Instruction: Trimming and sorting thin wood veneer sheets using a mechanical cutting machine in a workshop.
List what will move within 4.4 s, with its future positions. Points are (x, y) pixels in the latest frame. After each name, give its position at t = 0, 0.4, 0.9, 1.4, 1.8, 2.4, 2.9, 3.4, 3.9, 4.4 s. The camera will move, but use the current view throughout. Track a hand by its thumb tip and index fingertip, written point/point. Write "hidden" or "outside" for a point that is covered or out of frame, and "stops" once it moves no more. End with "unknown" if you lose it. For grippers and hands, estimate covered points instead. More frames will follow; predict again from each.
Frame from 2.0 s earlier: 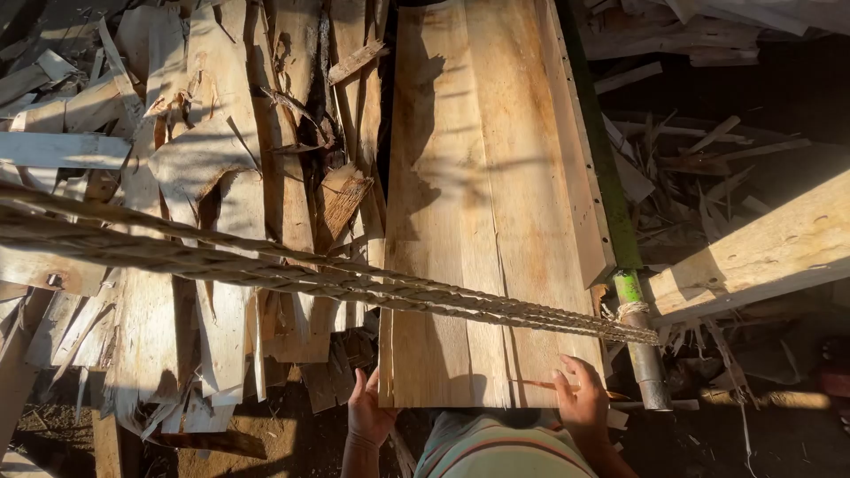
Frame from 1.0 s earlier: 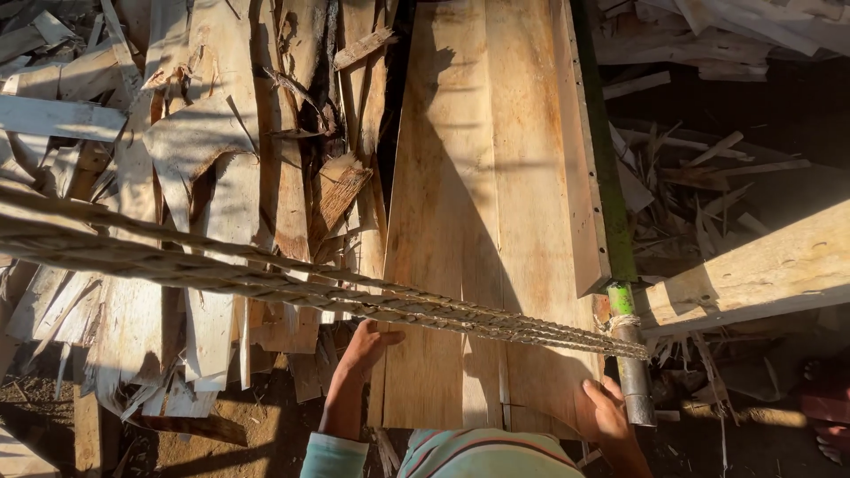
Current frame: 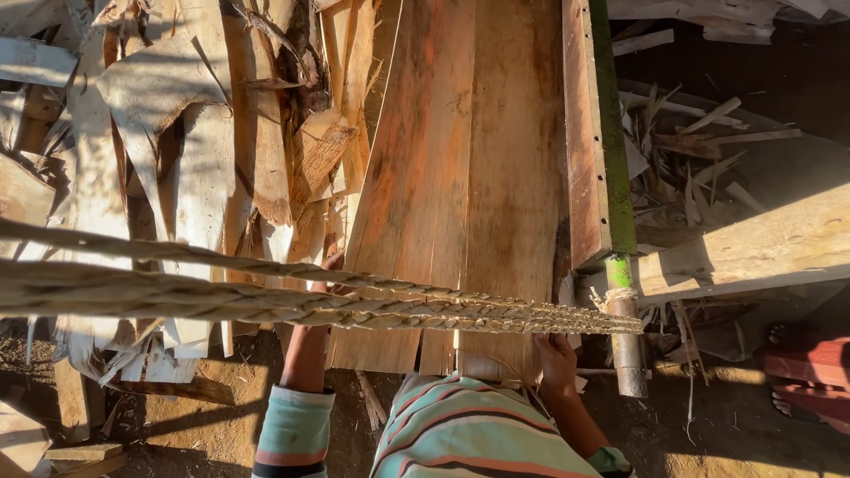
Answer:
stack of long veneer sheets: (454, 166) (458, 168) (459, 174) (452, 156) (450, 147) (449, 157) (451, 146) (453, 140) (442, 147) (453, 151)
green cutter blade lever with metal handle: (598, 139) (598, 139) (586, 147) (560, 143) (551, 128) (540, 139) (539, 140) (558, 134) (551, 161) (586, 158)
left hand: (318, 285)/(336, 284) (327, 310)/(337, 301) (352, 315)/(355, 306) (365, 270)/(360, 239) (330, 247)/(339, 227) (354, 246)/(343, 232) (359, 231)/(361, 222) (358, 214)/(353, 199) (351, 220)/(350, 207) (355, 223)/(354, 212)
right hand: (540, 335)/(538, 333) (567, 336)/(563, 341) (616, 355)/(621, 338) (606, 350)/(612, 331) (610, 343)/(615, 322) (612, 362)/(612, 328) (593, 347)/(607, 335) (606, 351)/(614, 340) (558, 361)/(567, 350) (655, 339)/(613, 318)

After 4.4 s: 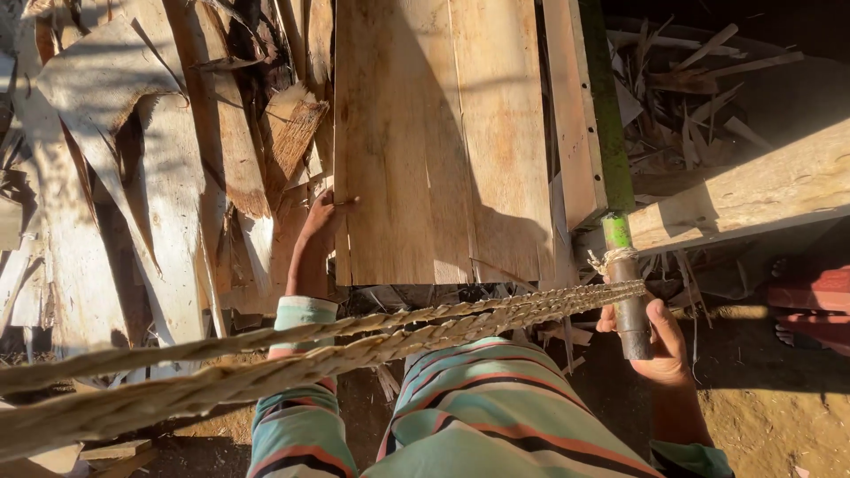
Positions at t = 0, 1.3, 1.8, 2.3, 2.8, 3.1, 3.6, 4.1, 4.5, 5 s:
stack of long veneer sheets: (441, 119) (454, 100) (458, 109) (440, 86) (435, 107) (460, 119) (447, 151) (448, 143) (452, 175) (413, 196)
green cutter blade lever with metal handle: (587, 113) (632, 93) stops
left hand: (344, 201)/(342, 190) (369, 249)/(378, 233) (366, 257)/(377, 236) (344, 244)/(338, 219) (318, 225)/(345, 215) (323, 232)/(340, 222) (358, 239)/(357, 228) (356, 235)/(350, 223) (352, 256)/(353, 235) (353, 346)/(345, 315)
right hand: (657, 302)/(613, 283) (526, 299)/(545, 294) (519, 345)/(522, 342) (540, 285)/(531, 289) (532, 317)/(529, 300) (560, 298)/(556, 290) (565, 314)/(569, 313) (602, 324)/(602, 329) (531, 338)/(531, 340) (525, 336)/(521, 326)

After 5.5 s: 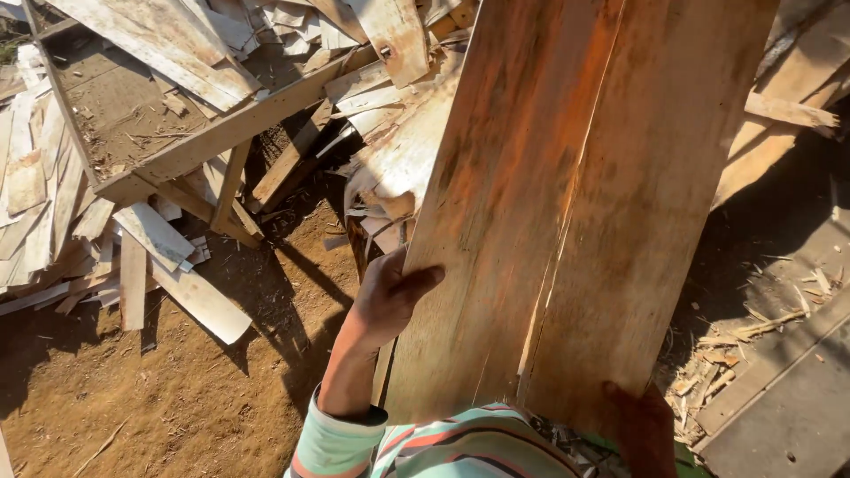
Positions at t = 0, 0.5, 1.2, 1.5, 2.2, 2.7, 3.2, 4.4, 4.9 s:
stack of long veneer sheets: (571, 199) (305, 124) (264, 109) stops
ragged reddish bark strip: (813, 168) (813, 168) (813, 168) (813, 168) (813, 168) (690, 105) (687, 115) outside hidden
left hand: (440, 273)/(445, 258) (195, 140)/(180, 128) (457, 234)/(458, 215) (532, 271)/(541, 240) (586, 239)/(585, 194) (591, 224)/(592, 183) (584, 224)/(591, 187) (591, 230)/(601, 186) (626, 259)/(652, 230)
right hand: (607, 385)/(619, 381) (386, 112)/(394, 92) (470, 285)/(463, 265) (547, 351)/(557, 339) (610, 250)/(627, 244) (656, 157)/(688, 169) (649, 166)/(689, 172) outside unknown

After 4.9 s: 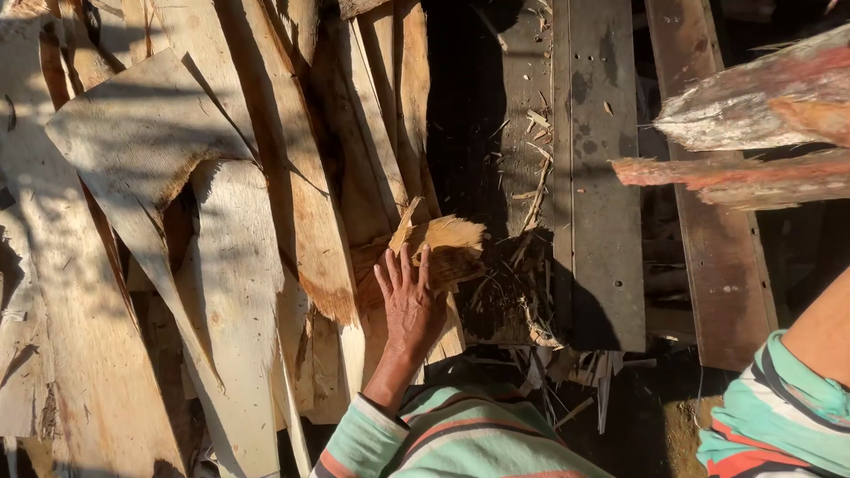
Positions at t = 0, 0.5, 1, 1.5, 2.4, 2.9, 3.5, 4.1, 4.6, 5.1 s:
green cutter blade lever with metal handle: (717, 226) (717, 226) (717, 226) (717, 226) (717, 226) (717, 226) (717, 226) (756, 284) (760, 279) (745, 279)
small pale veneer piece: (139, 133) (139, 133) (139, 133) (139, 166) (235, 298) (411, 428) (560, 370) (615, 311) (560, 306) (599, 265)
left hand: (428, 289)/(421, 246) (370, 276)/(329, 242) (283, 253)/(229, 244) (275, 259)/(229, 250) (220, 250)/(128, 180) (360, 464)/(356, 471) (522, 372)/(495, 346) (570, 295)/(553, 268) (530, 317)/(498, 290) (554, 262)/(535, 237)

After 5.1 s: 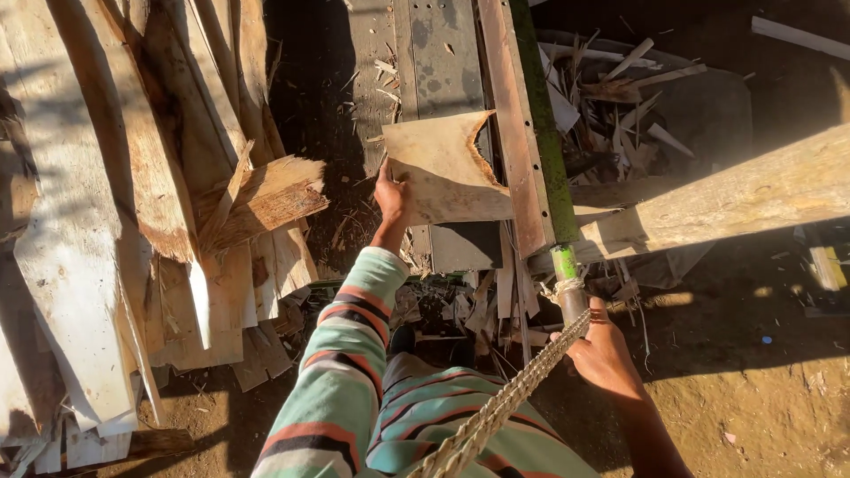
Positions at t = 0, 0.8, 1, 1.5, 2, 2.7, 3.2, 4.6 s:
green cutter blade lever with metal handle: (527, 133) (546, 121) (505, 133) (532, 128) (526, 137) (516, 140) (514, 119) (525, 135)
small pale veneer piece: (441, 166) (451, 161) (445, 156) (423, 151) (450, 167) (451, 166) (413, 140) (432, 182)
left hand: (407, 175)/(384, 155) (413, 173)/(394, 150) (417, 169)/(396, 149) (410, 179)/(403, 177) (457, 199)/(457, 201) (463, 200)/(463, 205) (398, 195)/(395, 173) (431, 223)/(395, 227)
right hand: (554, 332)/(577, 307) (576, 325)/(597, 304) (524, 327)/(538, 314) (561, 326)/(580, 317) (569, 330)/(580, 311) (534, 331)/(546, 314) (546, 324)/(556, 309) (551, 321)/(570, 311)

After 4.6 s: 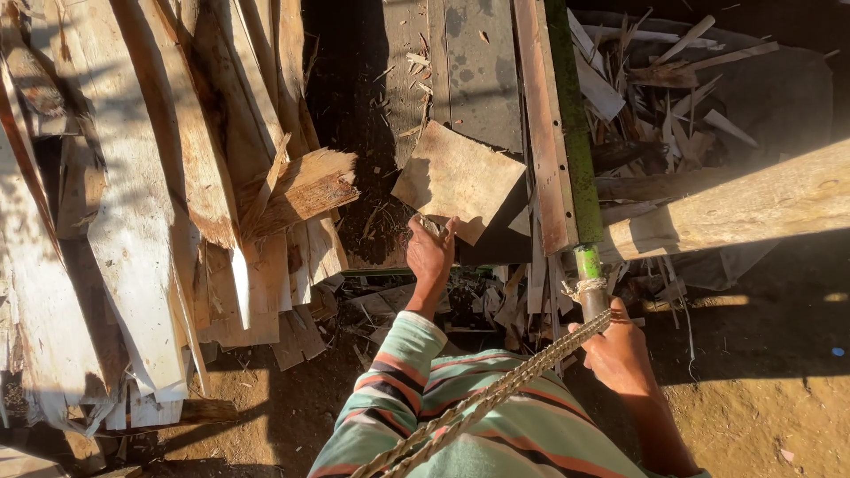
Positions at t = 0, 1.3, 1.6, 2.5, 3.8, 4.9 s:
green cutter blade lever with metal handle: (555, 133) (552, 129) (543, 127) (531, 122) (546, 49) (546, 49)
small pale veneer piece: (458, 179) (471, 155) (477, 149) (470, 151) (508, 333) outside
left hand: (455, 219)/(420, 222) (452, 190)/(424, 154) (449, 175)/(432, 141) (441, 174)/(429, 146) (450, 312)/(445, 308) outside
right hand: (570, 325)/(591, 316) (571, 325)/(595, 311) (566, 323)/(581, 308) (544, 321)/(559, 305) (556, 326)/(547, 303) (438, 360)/(442, 357)

